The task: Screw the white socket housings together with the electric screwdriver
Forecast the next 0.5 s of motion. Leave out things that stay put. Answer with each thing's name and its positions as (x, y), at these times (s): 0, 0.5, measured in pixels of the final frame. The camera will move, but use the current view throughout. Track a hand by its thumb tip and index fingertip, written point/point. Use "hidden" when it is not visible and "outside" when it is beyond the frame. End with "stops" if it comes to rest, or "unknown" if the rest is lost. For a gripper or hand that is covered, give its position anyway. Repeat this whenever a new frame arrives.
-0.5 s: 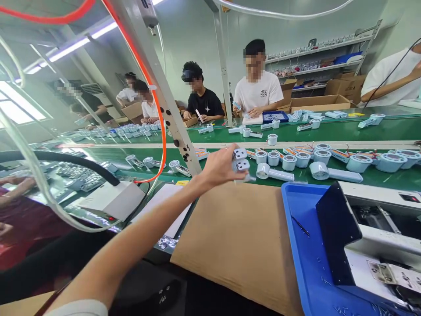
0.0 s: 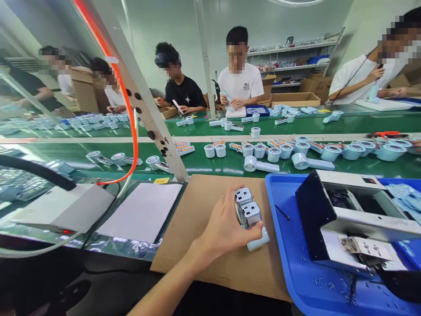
pair of white housings: (249, 212) (264, 217)
left hand: (258, 224)/(246, 193) (279, 237)/(271, 204)

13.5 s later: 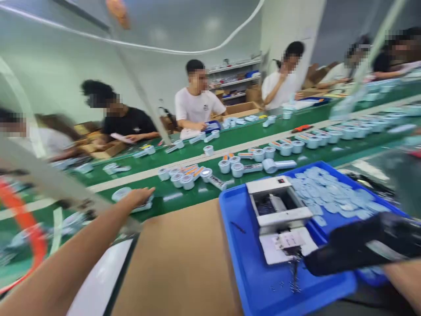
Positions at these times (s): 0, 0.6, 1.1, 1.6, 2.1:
pair of white housings: (137, 201) (154, 195) (183, 241) (211, 266) (211, 275)

